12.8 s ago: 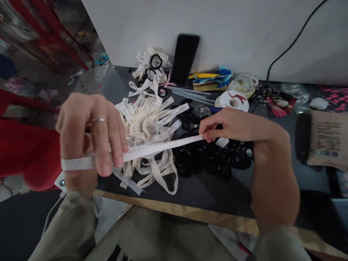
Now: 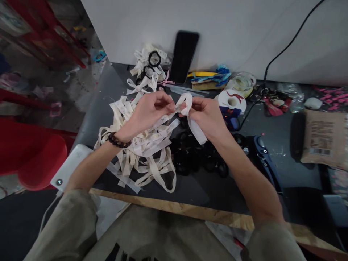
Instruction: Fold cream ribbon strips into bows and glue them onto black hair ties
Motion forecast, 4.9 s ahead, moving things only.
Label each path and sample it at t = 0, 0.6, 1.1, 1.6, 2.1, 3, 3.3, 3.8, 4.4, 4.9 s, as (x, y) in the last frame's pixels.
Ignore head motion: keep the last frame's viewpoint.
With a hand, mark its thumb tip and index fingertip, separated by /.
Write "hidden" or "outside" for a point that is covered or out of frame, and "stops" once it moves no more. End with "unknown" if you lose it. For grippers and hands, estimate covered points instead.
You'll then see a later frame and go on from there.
cream ribbon strip: (184, 106) (187, 95) (183, 98) (180, 108) (174, 106) (180, 104) (181, 103) (180, 104) (177, 104) (176, 105)
left hand: (178, 107)/(171, 109) (158, 86)/(153, 91) (155, 76)/(160, 88) (180, 105)/(168, 109) (175, 100)/(167, 103) (179, 104)/(173, 106) (178, 107)/(175, 108) (176, 117)/(173, 113) (185, 105)/(172, 106) (182, 101)/(172, 105)
right hand: (172, 104)/(178, 110) (201, 85)/(196, 96) (199, 87)/(192, 96) (182, 96)/(182, 105) (169, 114)/(177, 104) (176, 97)/(178, 102) (183, 93)/(187, 101) (179, 96)/(183, 101) (180, 99)/(184, 102) (185, 95)/(186, 102)

